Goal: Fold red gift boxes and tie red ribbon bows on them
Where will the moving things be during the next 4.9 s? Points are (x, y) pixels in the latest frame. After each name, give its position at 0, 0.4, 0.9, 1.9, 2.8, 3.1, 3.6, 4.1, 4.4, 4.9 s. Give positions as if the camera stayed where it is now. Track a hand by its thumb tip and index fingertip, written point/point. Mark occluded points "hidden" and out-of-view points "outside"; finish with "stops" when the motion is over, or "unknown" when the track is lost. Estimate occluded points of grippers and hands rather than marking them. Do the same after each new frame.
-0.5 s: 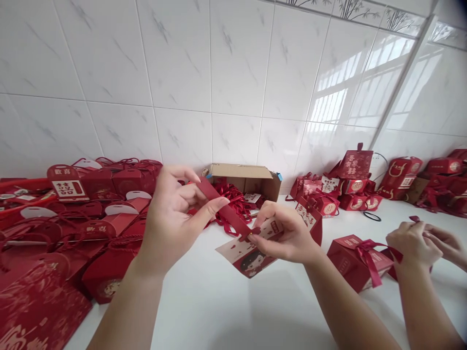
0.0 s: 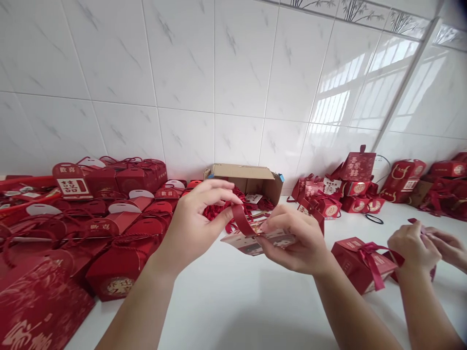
red gift box with cartoon couple: (259, 239) (266, 232) (264, 226) (261, 228) (263, 224) (262, 226) (283, 214) (290, 210) stops
red handle strap: (242, 220) (249, 227) (252, 232) hidden (258, 242) (257, 243) (287, 203) (294, 193) (289, 189) (289, 189)
red handle strap: hidden hidden hidden hidden hidden hidden hidden (275, 229) (275, 229) (260, 218)
left hand: (237, 208)/(241, 207) (255, 220)/(255, 215) (254, 227)/(259, 224) (255, 248)/(240, 235) (257, 251)/(265, 231) (259, 241)/(262, 211) (238, 216)/(235, 186) (217, 201)/(200, 168) (214, 202)/(201, 170) (219, 207)/(211, 178)
right hand: (263, 237)/(266, 238) (266, 236)/(270, 239) (267, 233)/(271, 232) (272, 251)/(264, 232) (268, 249)/(264, 244) (263, 243)/(260, 237) unknown

